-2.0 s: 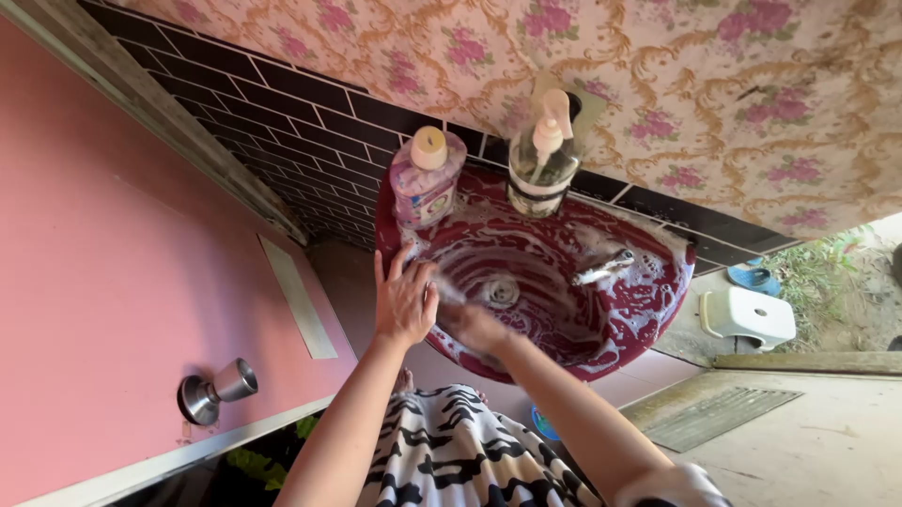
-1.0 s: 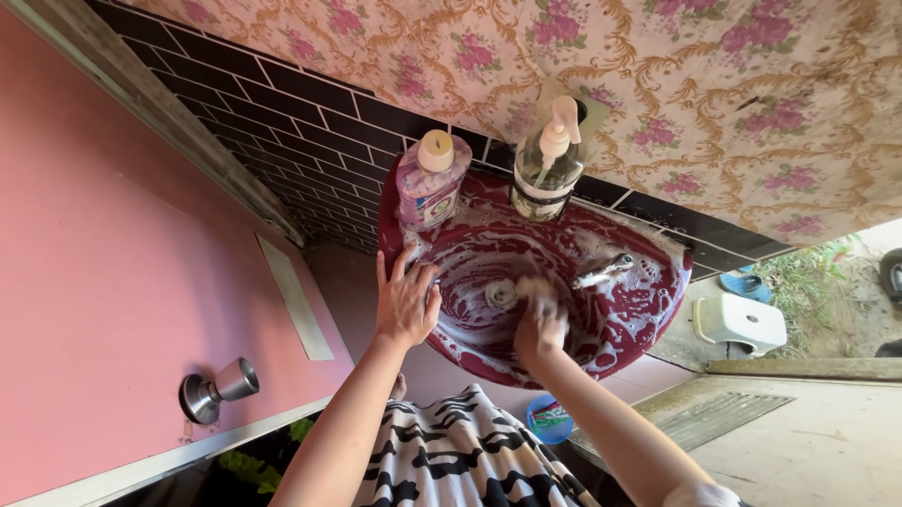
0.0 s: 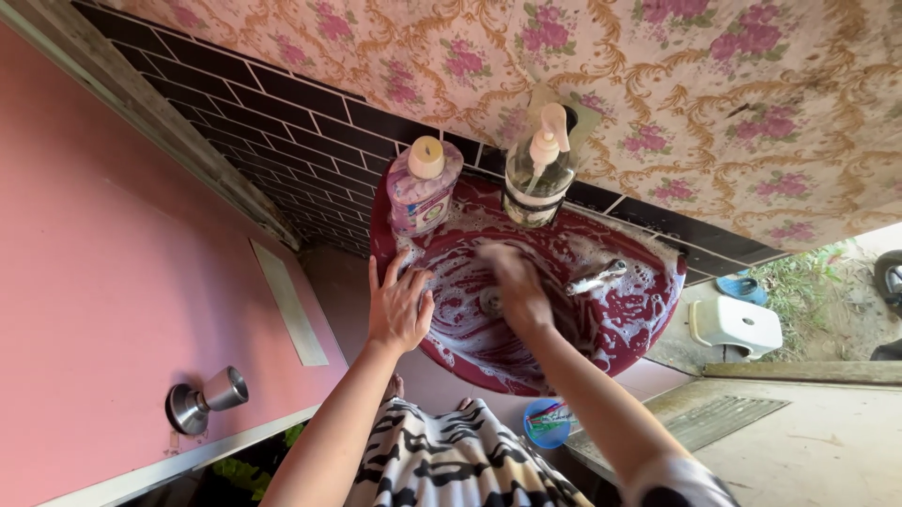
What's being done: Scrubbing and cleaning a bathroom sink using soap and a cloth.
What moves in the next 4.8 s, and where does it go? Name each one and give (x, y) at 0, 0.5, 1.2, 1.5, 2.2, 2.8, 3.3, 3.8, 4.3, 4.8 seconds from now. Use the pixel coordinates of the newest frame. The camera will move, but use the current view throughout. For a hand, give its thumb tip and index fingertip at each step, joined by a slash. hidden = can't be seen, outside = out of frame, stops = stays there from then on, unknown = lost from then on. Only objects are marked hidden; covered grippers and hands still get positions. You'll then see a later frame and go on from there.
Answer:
small soapy scrubbing cloth: (496, 256) (502, 238) (507, 348) (432, 336) (440, 339) (511, 319) (446, 335) (471, 260) (567, 350) (434, 344)
left hand: (428, 291)/(428, 277) (430, 295)/(430, 276) (429, 288)/(426, 261) (429, 293)/(428, 265) (426, 292)/(428, 267) (425, 291)/(426, 270) (423, 296)/(420, 263) (417, 296)/(418, 262) (416, 292)/(415, 259) (407, 289)/(410, 256)
right hand: (516, 281)/(488, 249) (512, 287)/(502, 254) (498, 361)/(497, 351) (422, 367)/(433, 325) (447, 345)/(446, 335) (505, 326)/(516, 304) (448, 346)/(449, 317) (468, 276)/(466, 249) (518, 352)/(519, 351) (435, 371)/(437, 332)

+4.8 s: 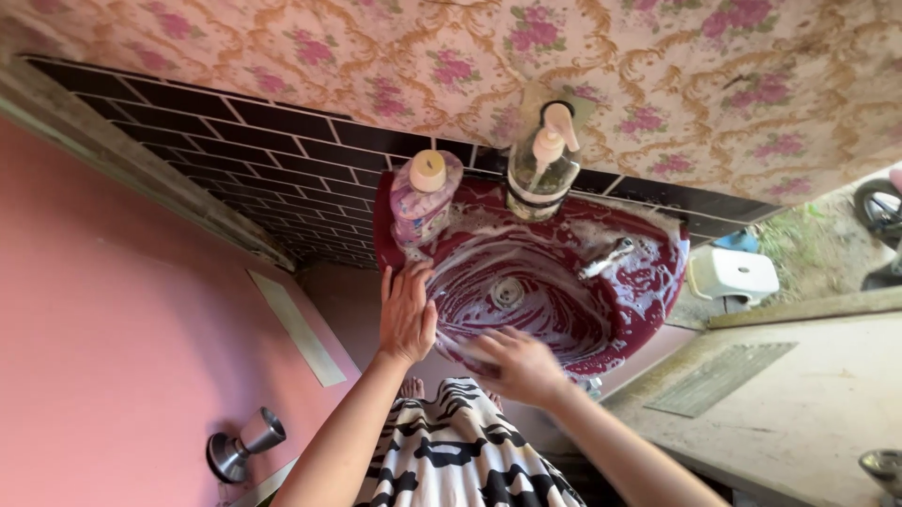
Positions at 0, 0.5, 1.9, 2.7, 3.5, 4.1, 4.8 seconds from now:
purple mouthwash bottle with cream cap: (424, 200) (424, 200) (424, 200) (424, 200) (421, 191) (315, 210) (362, 203)
small soapy scrubbing cloth: (467, 352) (555, 330) (565, 292) (564, 316) (493, 219) (398, 222) (414, 297)
left hand: (434, 304)/(430, 270) (434, 303)/(432, 274) (439, 301)/(435, 275) (440, 299)/(436, 275) (430, 203)/(399, 174) (331, 214)/(290, 202) (380, 212)/(345, 198)
right hand: (473, 380)/(467, 340) (537, 345)/(547, 347) (552, 303)/(556, 305) (549, 318)/(552, 312) (489, 220)/(502, 219) (400, 220)/(398, 207) (422, 309)/(423, 292)

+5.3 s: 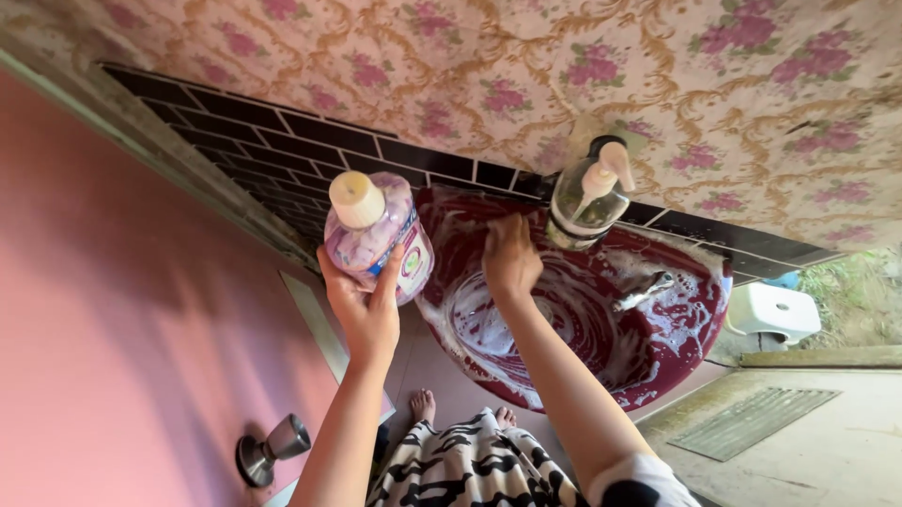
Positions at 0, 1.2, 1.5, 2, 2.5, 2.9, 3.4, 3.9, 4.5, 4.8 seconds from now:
purple mouthwash bottle with cream cap: (375, 235) (452, 223) (450, 228) (459, 238) (460, 233) (455, 232) stops
small soapy scrubbing cloth: (502, 231) (463, 347) (567, 399) (503, 372) (661, 380) (588, 406) (723, 302) (587, 407) (621, 369) (493, 341)
left hand: (397, 251)/(359, 234) (471, 242)/(440, 223) (469, 262)/(423, 241) (465, 272)/(425, 258) (459, 278)/(424, 263) stops
right hand: (490, 231)/(493, 225) (460, 370)/(463, 346) (554, 431)/(550, 392) (501, 393)/(498, 371) (647, 421)/(644, 386) (578, 432)/(577, 397) (718, 305)/(714, 286) (563, 428)/(584, 401) (613, 394)/(624, 397) (514, 343)/(513, 344)

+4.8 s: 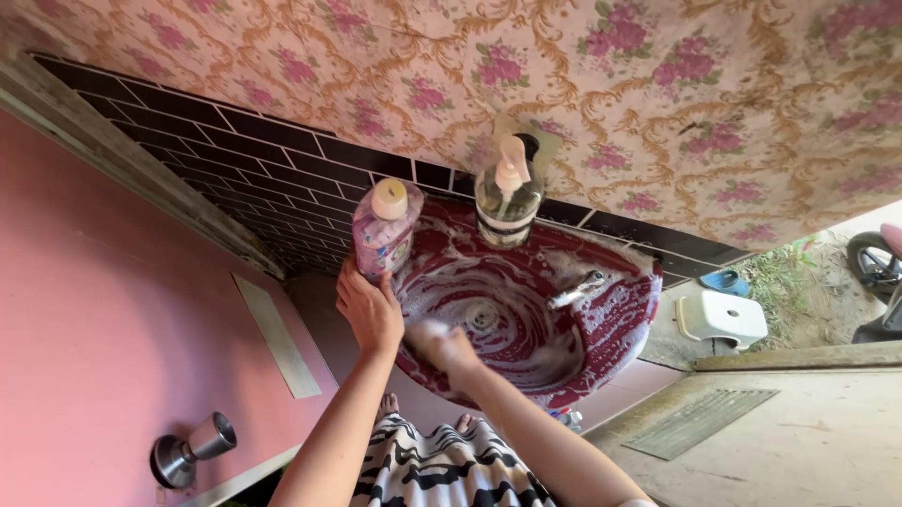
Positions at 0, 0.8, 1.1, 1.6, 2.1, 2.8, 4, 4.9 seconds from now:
small soapy scrubbing cloth: (427, 334) (537, 256) (578, 264) (592, 268) (563, 260) (535, 297) (487, 273) (432, 285)
right hand: (446, 335)/(447, 336) (496, 251)/(549, 254) (521, 258)/(576, 262) (560, 242)/(605, 257) (525, 261)/(566, 252) (538, 286)/(522, 280) (503, 277)/(494, 270) (447, 269)/(434, 273)

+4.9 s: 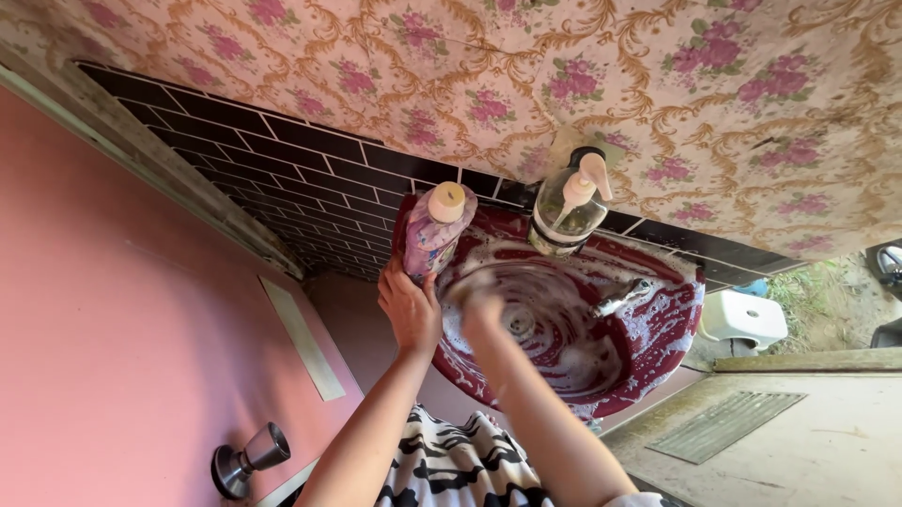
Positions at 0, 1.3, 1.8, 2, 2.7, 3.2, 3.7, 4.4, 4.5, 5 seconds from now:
small soapy scrubbing cloth: (469, 289) (569, 365) (502, 381) (572, 385) (474, 368) (570, 268) (554, 270) (578, 306) (578, 349) (455, 348)
right hand: (484, 273)/(471, 277) (555, 387)/(544, 383) (508, 415)/(486, 375) (591, 411)/(554, 393) (479, 411)/(462, 361) (554, 274)/(566, 264) (537, 281)/(533, 264) (581, 340)/(566, 305) (575, 375)/(564, 343) (455, 358)/(448, 327)

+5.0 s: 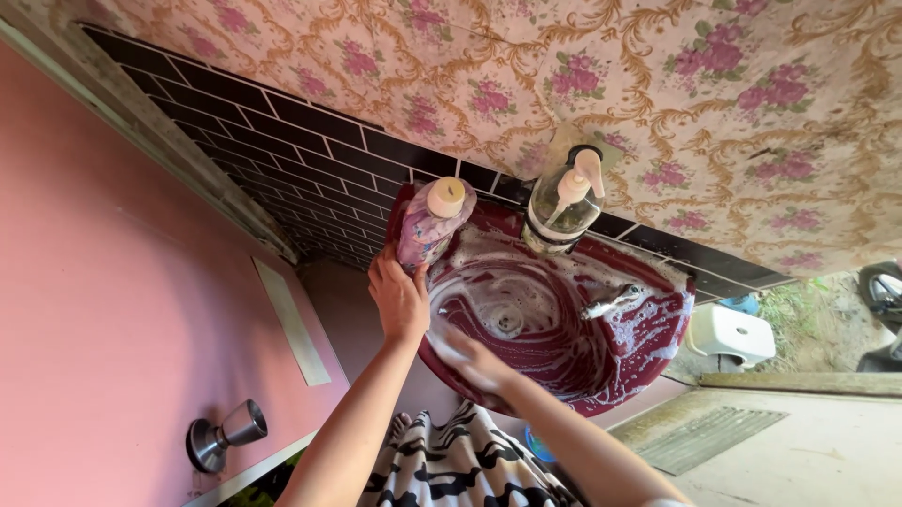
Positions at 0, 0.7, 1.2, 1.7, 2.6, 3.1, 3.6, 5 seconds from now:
small soapy scrubbing cloth: (443, 341) (476, 298) (562, 327) (512, 267) (477, 366) (487, 380) (443, 313) (613, 343)
right hand: (442, 351)/(438, 320) (484, 330)/(464, 305) (561, 344)/(542, 320) (518, 278)/(502, 261) (464, 371)/(466, 354) (480, 405)/(470, 370) (438, 321)/(454, 278) (611, 354)/(617, 330)

